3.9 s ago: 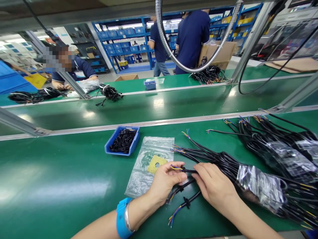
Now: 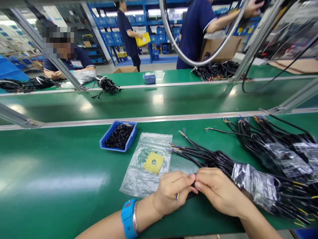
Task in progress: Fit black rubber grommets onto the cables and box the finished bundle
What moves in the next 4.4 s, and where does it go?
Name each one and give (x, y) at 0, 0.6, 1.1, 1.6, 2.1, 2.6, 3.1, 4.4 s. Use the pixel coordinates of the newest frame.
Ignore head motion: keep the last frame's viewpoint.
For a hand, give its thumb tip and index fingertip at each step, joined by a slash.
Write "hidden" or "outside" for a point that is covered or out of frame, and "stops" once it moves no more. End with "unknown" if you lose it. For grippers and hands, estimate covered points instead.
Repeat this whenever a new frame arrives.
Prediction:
black cable with coloured wire ends: (194, 181) (193, 179) (195, 171) (190, 178) (187, 192) (182, 194) stops
black cable with coloured wire ends: hidden hidden hidden hidden hidden (184, 159) (176, 168) (181, 167)
black rubber grommet: hidden (191, 179) (190, 171) (186, 177) hidden hidden hidden (186, 192)
left hand: (192, 184)/(198, 182) (189, 181)/(196, 180) (183, 175)/(183, 163) (169, 168)/(178, 166) (161, 199)/(189, 201) (171, 184)/(182, 187) (176, 170)/(176, 169) (156, 164)/(159, 160)
right hand: (195, 181)/(199, 193) (196, 179)/(197, 189) (196, 174)/(192, 175) (192, 179)/(188, 178) (193, 182)/(193, 190) (185, 161)/(185, 162) (177, 172)/(177, 176) (182, 169)/(180, 170)

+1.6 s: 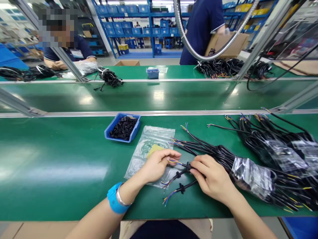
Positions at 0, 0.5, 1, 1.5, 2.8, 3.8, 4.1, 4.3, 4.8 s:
black cable with coloured wire ends: (193, 168) (190, 180) (185, 182) stops
black cable with coloured wire ends: hidden hidden (187, 151) (179, 159) (183, 158) (182, 159) (189, 156) (188, 161) (184, 160)
black rubber grommet: (188, 167) hidden hidden hidden (188, 180) (188, 180) (188, 180) (188, 180) hidden
black rubber grommet: hidden hidden hidden hidden (160, 153) (164, 156) (172, 154) (179, 156) (175, 158)
left hand: (173, 159)/(181, 157) (165, 185)/(191, 187) (174, 173)/(184, 175) (179, 160)/(179, 160) (161, 153)/(163, 151) (162, 159)/(164, 161) (172, 152)/(167, 156) (179, 153)/(172, 157) (177, 164)/(175, 153)
right hand: (194, 169)/(191, 168) (195, 172)/(195, 179) (188, 152)/(187, 154) (181, 162)/(180, 166) (185, 160)/(183, 160) (185, 160)/(180, 160) (192, 159)/(187, 157) (189, 161)/(182, 160) (185, 160)/(180, 161)

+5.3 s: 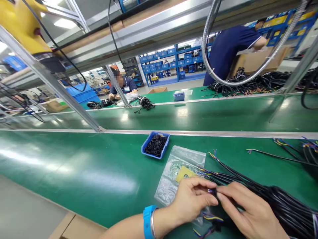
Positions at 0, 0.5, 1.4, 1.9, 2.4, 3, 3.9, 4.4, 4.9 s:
black cable with coloured wire ends: (218, 193) (222, 190) (227, 187) (228, 195) (226, 190) (227, 196) (230, 196) (228, 200) (221, 216)
black rubber grommet: (213, 192) (219, 187) (222, 183) (226, 192) (223, 186) (225, 193) (227, 192) (222, 198) hidden
left hand: (223, 204)/(215, 187) (232, 200)/(217, 182) (225, 186)/(218, 176) (233, 204)/(227, 191) (226, 186)/(222, 184) (235, 201)/(225, 194) (235, 203)/(229, 188) (220, 202)/(219, 191) (222, 217)/(228, 216)
right hand: (222, 198)/(217, 194) (229, 197)/(224, 196) (233, 192)/(227, 189) (233, 196)/(236, 208) (231, 192)/(229, 195) (234, 197)/(233, 206) (233, 196)/(234, 207) (231, 202)/(228, 205) (219, 186)/(218, 184)

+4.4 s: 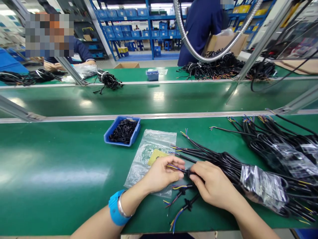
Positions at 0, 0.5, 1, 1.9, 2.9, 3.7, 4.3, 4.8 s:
black cable with coloured wire ends: (192, 173) (186, 186) stops
black cable with coloured wire ends: (186, 159) (184, 156) (179, 166) (183, 169) (183, 169) (193, 166) (191, 166) (194, 167)
black rubber grommet: (188, 173) hidden hidden hidden hidden (192, 186) stops
black rubber grommet: hidden hidden hidden hidden (163, 162) (181, 162) stops
left hand: (185, 178)/(186, 168) (186, 190)/(191, 187) (176, 165)/(180, 167) (127, 124)/(128, 121) (162, 165)/(163, 167) (182, 167)/(181, 157) (183, 170)/(178, 159) (184, 171)/(179, 160)
right hand: (194, 175)/(192, 177) (186, 162)/(185, 161) (182, 168)/(180, 168) (182, 170)/(182, 171) (184, 169)/(182, 171) (191, 166)/(185, 164) (191, 166)/(185, 165) (192, 167)/(187, 167)

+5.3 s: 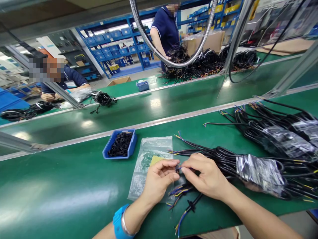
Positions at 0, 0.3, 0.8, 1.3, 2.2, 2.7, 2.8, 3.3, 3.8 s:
black cable with coloured wire ends: (186, 169) (186, 168) (189, 165) (188, 161) (186, 162) (189, 165) (189, 166) stops
black rubber grommet: (177, 168) (177, 168) (177, 166) (184, 160) (184, 162) (187, 164) stops
left hand: (180, 176)/(176, 165) (179, 175)/(175, 164) (181, 172)/(176, 161) (186, 162)/(183, 155) (185, 159)/(187, 158) (188, 166)/(186, 161) (188, 168)/(186, 162) (195, 170)/(191, 162) (195, 171)/(191, 161)
right hand: (185, 168)/(183, 173) (185, 169)/(181, 172) (190, 169)/(185, 164) (192, 164)/(190, 168) (190, 165)/(189, 168) (192, 164)/(195, 174) stops

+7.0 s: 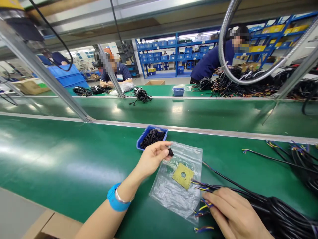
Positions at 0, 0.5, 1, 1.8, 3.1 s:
black cable with coloured wire ends: (209, 202) (211, 203) (216, 203) (213, 190) (218, 188)
black rubber grommet: (170, 152) (184, 168) (189, 176) (191, 177) (189, 173)
left hand: (169, 150)/(171, 145) (186, 169)/(185, 170) (192, 178)/(190, 172) (189, 179)/(188, 180) (188, 171)/(182, 175)
right hand: (215, 204)/(205, 198) (216, 203)/(206, 197) (218, 202)/(209, 197) (211, 190)/(209, 189) (218, 191)/(213, 184)

